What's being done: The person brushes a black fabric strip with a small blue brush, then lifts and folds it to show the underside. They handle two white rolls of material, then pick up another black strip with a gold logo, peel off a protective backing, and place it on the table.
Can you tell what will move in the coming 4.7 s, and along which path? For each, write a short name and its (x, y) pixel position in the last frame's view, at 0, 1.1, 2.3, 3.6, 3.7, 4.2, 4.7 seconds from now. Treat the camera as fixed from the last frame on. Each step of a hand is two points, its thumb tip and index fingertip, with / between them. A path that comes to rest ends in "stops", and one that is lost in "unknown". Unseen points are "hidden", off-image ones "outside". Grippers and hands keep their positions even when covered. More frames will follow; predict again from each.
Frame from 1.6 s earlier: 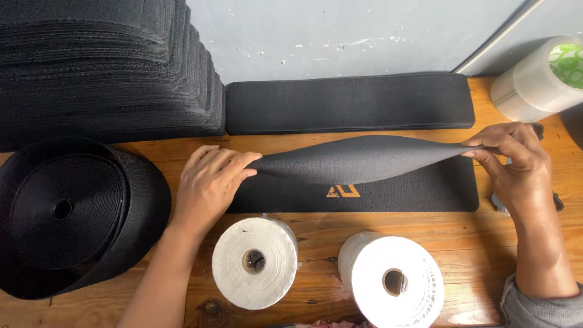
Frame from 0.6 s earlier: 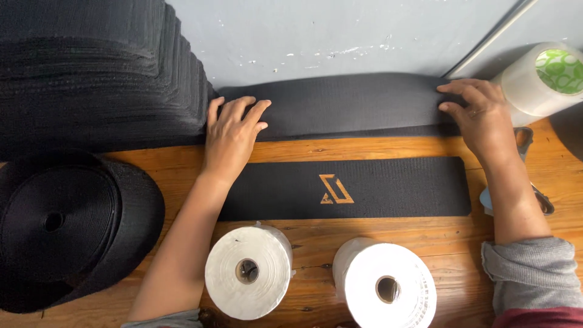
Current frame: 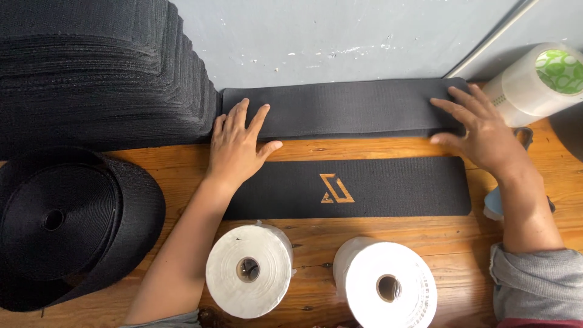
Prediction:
plain black fabric strip: (346, 108) (346, 108) (365, 106) (400, 88) (391, 97) (385, 102) (378, 105)
left hand: (279, 140)/(265, 106) (277, 139)/(266, 107) (273, 136)/(276, 123) (251, 125)/(264, 112) (255, 120)/(258, 111) (235, 104)/(228, 99) (240, 105)/(224, 98)
right hand: (437, 138)/(437, 103) (447, 146)/(444, 113) (498, 97)/(507, 94) (571, 90)/(570, 104) (573, 90)/(573, 100) (563, 90)/(554, 85) (539, 87)/(557, 73)

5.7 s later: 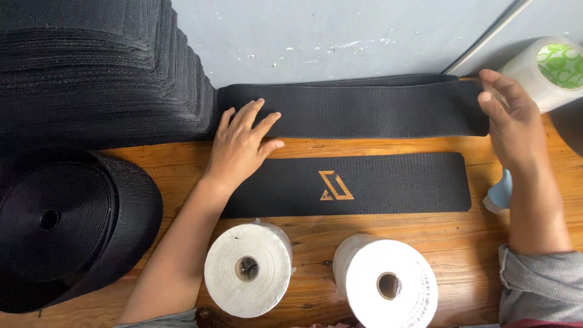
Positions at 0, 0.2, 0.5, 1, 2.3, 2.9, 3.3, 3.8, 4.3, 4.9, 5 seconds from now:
plain black fabric strip: (355, 111) (347, 105) (343, 104) stops
larger white plastic roll: (386, 282) (386, 282) (386, 282) (386, 282) (402, 263) (461, 74) (456, 76) stops
smaller white plastic roll: (249, 268) (249, 268) (249, 268) (249, 268) (249, 268) (249, 268) (249, 268) (250, 269) (245, 255) (257, 79) (253, 75)
left hand: (281, 142)/(277, 115) (277, 136)/(273, 113) (277, 134)/(272, 111) (277, 133)/(266, 107) (226, 181)/(240, 180) (223, 177)/(240, 177) (224, 184)/(231, 172) outside/(223, 225) (246, 308)/(213, 237) (284, 110)/(224, 68) (280, 100)/(221, 61)
right hand: (483, 98)/(485, 75) (464, 137)/(468, 91) (452, 126)/(446, 108) (453, 162)/(438, 134) (426, 327)/(419, 251) (445, 92)/(495, 64) (449, 104)/(492, 64) (356, 204)/(350, 158) (357, 199)/(350, 158) stops

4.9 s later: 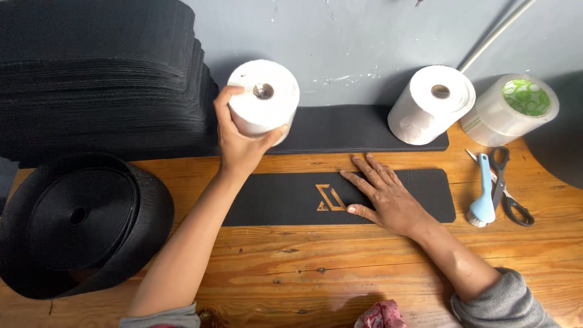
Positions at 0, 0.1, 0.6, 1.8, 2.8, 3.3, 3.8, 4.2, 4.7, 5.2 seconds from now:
black strip with cut-out logo: (336, 198) (336, 198) (336, 198) (336, 198) (336, 198) (336, 198) (336, 198) (336, 198) (339, 207) (353, 205)
smaller white plastic roll: (263, 102) (261, 100) (254, 110) (251, 119) stops
large black velcro roll: (85, 223) (85, 223) (85, 223) (85, 223) (80, 226) (89, 218) (91, 218) (90, 219) (90, 229) (113, 231)
left hand: (285, 127)/(238, 92) (282, 120)/(236, 88) (278, 129)/(236, 98) (212, 181)/(210, 170) (196, 248)/(144, 235) (195, 259)/(129, 260) (205, 227)/(158, 199) (197, 225)/(201, 189) (237, 224)/(245, 228) (342, 212)/(343, 210)
right hand: (345, 210)/(342, 174) (346, 209)/(342, 174) (346, 210)/(343, 174) (344, 214)/(336, 183) (343, 212)/(336, 180) (346, 212)/(338, 180) (341, 211)/(337, 181) (344, 208)/(342, 177) (353, 192)/(357, 178) (356, 196)/(354, 193)

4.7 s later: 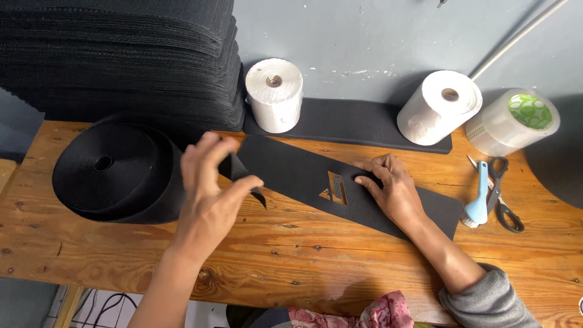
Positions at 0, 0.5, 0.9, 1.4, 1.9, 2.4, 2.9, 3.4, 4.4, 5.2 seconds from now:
black strip with cut-out logo: (341, 189) (355, 182) (352, 174) (362, 172) (367, 161) (389, 141) (377, 161) (347, 196) (341, 186) (272, 151)
large black velcro roll: (115, 170) (135, 175) (133, 174) (133, 173) (134, 169) (131, 174) (132, 174) stops
left hand: (248, 183)/(256, 187) (344, 190)/(346, 185) (351, 184)/(352, 177) (356, 187)/(357, 179) (326, 185)/(320, 172) (308, 160)/(308, 152) (329, 187)/(327, 181) (330, 195)/(338, 188) (340, 190)/(338, 188) (342, 182)/(344, 179)
right hand: (355, 178)/(362, 165) (359, 177)/(358, 173) (361, 169)/(365, 166) (369, 166)/(375, 163) (388, 156)/(394, 152) (426, 143)/(427, 138) (417, 150)/(416, 142) (353, 182)/(340, 177) (372, 203)/(348, 180) (368, 182)/(370, 176)

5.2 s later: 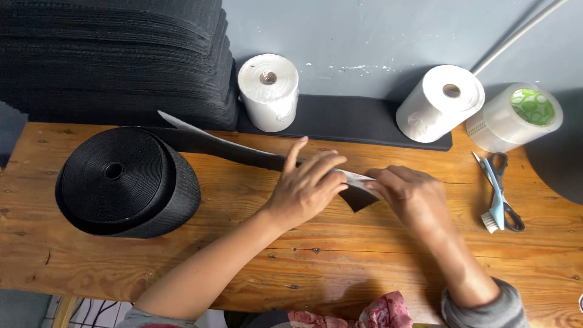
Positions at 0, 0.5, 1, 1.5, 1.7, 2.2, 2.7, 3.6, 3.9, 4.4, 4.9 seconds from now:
black strip with cut-out logo: (269, 153) (275, 145) (273, 144) (292, 141) (299, 143) (314, 150) (321, 144) (314, 143) (317, 145) (338, 138) (340, 142)
large black velcro roll: (125, 179) (124, 178) (125, 179) (121, 179) (120, 180) (107, 176) (96, 175) (92, 171) (89, 171) (84, 167) (79, 164)
left hand: (342, 184)/(344, 182) (357, 168)/(353, 161) (357, 171)/(355, 154) (269, 143)/(253, 114) (242, 132)/(234, 110) (205, 118)/(202, 122) (203, 144)/(201, 141) (196, 139)/(190, 139) (191, 135)/(188, 137) (134, 147)/(143, 109) (210, 129)/(205, 100)
right hand: (369, 184)/(370, 177) (398, 172)/(391, 165) (386, 178)/(383, 174) (406, 170)/(405, 169) (415, 168)/(414, 168) (420, 172)/(418, 172) (425, 166)/(423, 161) (425, 166)/(423, 164) (430, 166)/(425, 167) (455, 161)/(450, 161) (460, 163)/(456, 162)

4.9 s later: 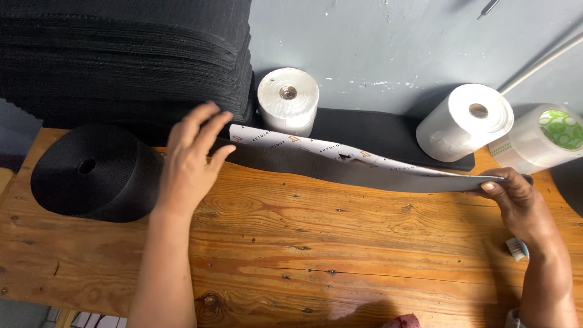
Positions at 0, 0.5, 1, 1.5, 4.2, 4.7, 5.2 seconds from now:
black strip with cut-out logo: (357, 158) (358, 179) (369, 158) (371, 159) (361, 204) (359, 210) (358, 213)
large black velcro roll: (94, 173) (96, 173) (106, 173) (114, 177) (124, 172) (128, 172) (134, 173)
left hand: (231, 144)/(228, 116) (241, 157)/(235, 149) (241, 156)/(240, 151) (235, 157)/(239, 154) (239, 219)/(244, 213) (247, 226)/(243, 223) (246, 222)/(252, 191)

